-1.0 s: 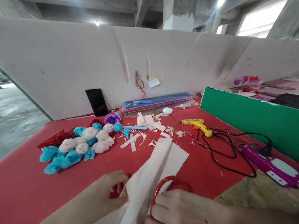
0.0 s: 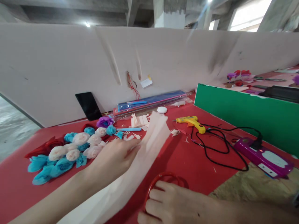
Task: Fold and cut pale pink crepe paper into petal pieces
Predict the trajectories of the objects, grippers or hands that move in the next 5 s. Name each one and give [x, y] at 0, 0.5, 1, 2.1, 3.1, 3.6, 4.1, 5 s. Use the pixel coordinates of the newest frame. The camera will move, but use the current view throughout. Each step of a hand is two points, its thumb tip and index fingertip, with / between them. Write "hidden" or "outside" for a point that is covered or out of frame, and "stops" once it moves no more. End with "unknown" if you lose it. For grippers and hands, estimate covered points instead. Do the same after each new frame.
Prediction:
pale pink crepe paper strip: [124, 180] [119, 167] [102, 181] [84, 214] outside [75, 223] [76, 223] [83, 217]
large scissors with red and yellow handles: [148, 205] [148, 217] [151, 212] [159, 169] [160, 165] [160, 162] [150, 169] [132, 178]
left hand: [141, 146]/[140, 155] [141, 127]/[139, 124] [115, 142]/[119, 137] [106, 190]/[121, 170] [105, 188]/[121, 170] [104, 187]/[120, 170] [105, 187]/[121, 170] [103, 186]/[119, 167]
right hand: outside/[144, 217] [150, 216]/[142, 208] [160, 210]/[142, 197] [173, 163]/[152, 160] [171, 162]/[153, 159] [170, 161]/[154, 158] [158, 166]/[144, 162] [139, 169]/[125, 174]

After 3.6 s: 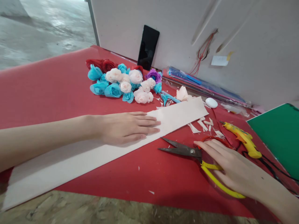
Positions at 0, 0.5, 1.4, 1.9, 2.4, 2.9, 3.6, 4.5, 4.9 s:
pale pink crepe paper strip: [114, 146] [115, 146] [120, 145] [119, 147] [120, 145] [120, 144] [121, 142] stops
large scissors with red and yellow handles: [200, 153] [189, 151] [169, 146] [170, 145] [170, 147] [172, 149] [171, 147] [171, 147] [165, 148]
left hand: [145, 136]/[159, 132] [147, 137]/[160, 132] [146, 135]/[159, 128] [145, 135]/[160, 129] [145, 136]/[159, 129] [119, 154]/[142, 141] [121, 158]/[142, 141] [119, 153]/[144, 142] [119, 151]/[142, 140]
right hand: [213, 160]/[195, 144] [201, 156]/[185, 142] [181, 145]/[164, 138] [182, 140]/[167, 141] [183, 147]/[166, 143] [179, 147]/[165, 140] [179, 143]/[162, 139] [177, 145]/[165, 140] [176, 146]/[159, 141]

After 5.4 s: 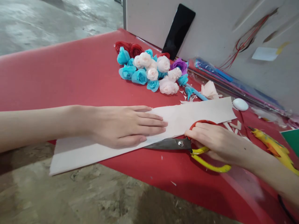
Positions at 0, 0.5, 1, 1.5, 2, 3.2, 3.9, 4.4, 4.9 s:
large scissors with red and yellow handles: [189, 145] [189, 146] [187, 144] [183, 144] [182, 144] [183, 144] [184, 147] [179, 145] [180, 149]
right hand: [202, 138]/[185, 138] [200, 145]/[183, 138] [199, 144]/[182, 137] [198, 144]/[179, 136] [193, 143]/[177, 138] [197, 142]/[179, 138] [194, 147]/[179, 139] [190, 145]/[175, 141] [194, 142]/[178, 145]

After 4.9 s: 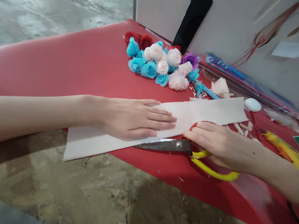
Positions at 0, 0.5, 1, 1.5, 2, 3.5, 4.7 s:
pale pink crepe paper strip: [157, 120] [157, 120] [158, 120] [158, 120] [157, 120] [187, 121] [185, 121]
large scissors with red and yellow handles: [188, 146] [181, 144] [181, 147] [178, 148] [174, 148] [199, 150] [206, 147]
left hand: [156, 133]/[178, 128] [156, 134]/[176, 130] [157, 133]/[175, 127] [157, 133]/[178, 128] [158, 133]/[179, 129] [155, 138]/[175, 133] [154, 142]/[175, 131]
right hand: [203, 140]/[186, 142] [192, 144]/[177, 134] [192, 140]/[180, 141] [188, 148]/[175, 138] [183, 144]/[173, 141] [215, 150]/[195, 140] [221, 147]/[200, 140]

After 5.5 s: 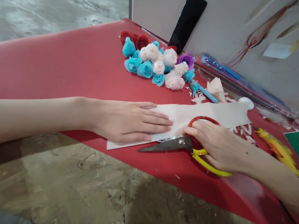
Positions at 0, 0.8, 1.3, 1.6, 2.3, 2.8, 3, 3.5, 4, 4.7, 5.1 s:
large scissors with red and yellow handles: [190, 144] [190, 143] [192, 144] [188, 144] [180, 144] [181, 147] [182, 146] [176, 143] [174, 145] [176, 148] [173, 148]
right hand: [201, 144]/[183, 136] [199, 136]/[186, 136] [200, 144]/[186, 137] [197, 145]/[182, 136] [189, 143]/[175, 136] [189, 139]/[180, 141] [190, 143]/[177, 140] [184, 146]/[172, 137] [183, 148]/[170, 138] [186, 143]/[173, 142] [181, 151]/[169, 141]

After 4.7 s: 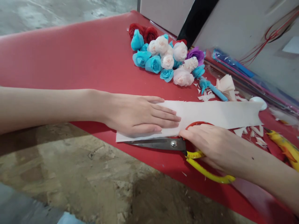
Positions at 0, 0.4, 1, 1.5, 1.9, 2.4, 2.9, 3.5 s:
large scissors with red and yellow handles: [183, 146] [180, 145] [177, 145] [177, 146] [175, 146] [176, 147] [175, 145] [172, 147]
left hand: [161, 130]/[183, 129] [163, 130]/[180, 126] [161, 129]/[183, 121] [161, 130]/[181, 120] [162, 132]/[184, 119] stops
right hand: [195, 141]/[180, 139] [189, 149]/[176, 138] [187, 141]/[181, 146] [188, 147]/[176, 140] [185, 140]/[175, 140] [188, 138]/[177, 139] [185, 140]/[176, 139] [180, 144]/[170, 139]

